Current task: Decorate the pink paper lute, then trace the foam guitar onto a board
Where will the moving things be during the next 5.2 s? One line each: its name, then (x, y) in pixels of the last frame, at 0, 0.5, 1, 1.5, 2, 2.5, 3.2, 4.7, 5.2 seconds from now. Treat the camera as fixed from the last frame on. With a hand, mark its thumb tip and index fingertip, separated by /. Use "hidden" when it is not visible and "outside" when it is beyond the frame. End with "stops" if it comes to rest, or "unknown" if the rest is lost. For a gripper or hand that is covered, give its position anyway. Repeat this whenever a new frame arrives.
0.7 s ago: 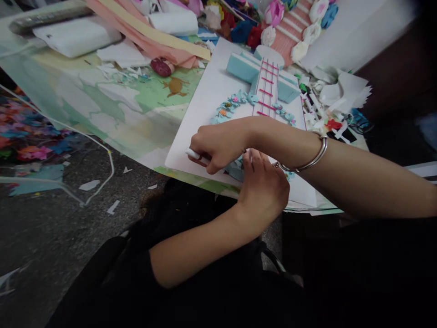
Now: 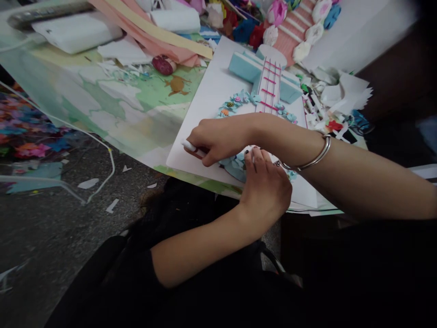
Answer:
white marker pen: (194, 149) (192, 146) (191, 142) (191, 143) (188, 148) (183, 142) (193, 125) (205, 98) (206, 96)
left hand: (276, 178)/(270, 165) (277, 178)/(271, 164) (277, 177)/(271, 163) (279, 177)/(271, 163) (278, 177)/(270, 165) (278, 177)/(271, 162) (280, 178)/(270, 163) (291, 161)/(282, 167) (269, 137)/(268, 144)
right hand: (207, 161)/(205, 160) (204, 156)/(204, 156) (202, 155)/(203, 153) (202, 156)/(204, 153) (200, 159)/(202, 154) (198, 154)/(199, 151) (199, 138)/(201, 135) (206, 108)/(209, 104) (207, 103)/(209, 100)

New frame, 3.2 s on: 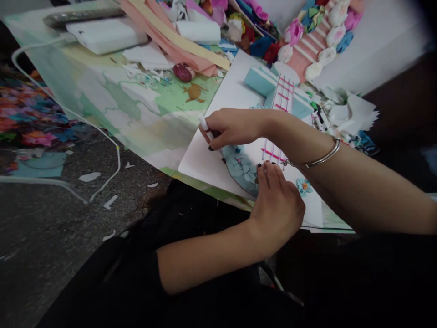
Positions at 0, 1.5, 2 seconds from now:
white marker pen: (210, 134) (224, 109) (225, 107)
left hand: (291, 195)/(281, 179) (304, 180)/(294, 184) (284, 154)/(282, 159)
right hand: (214, 147)/(216, 145) (223, 118)/(227, 115) (225, 114)/(228, 111)

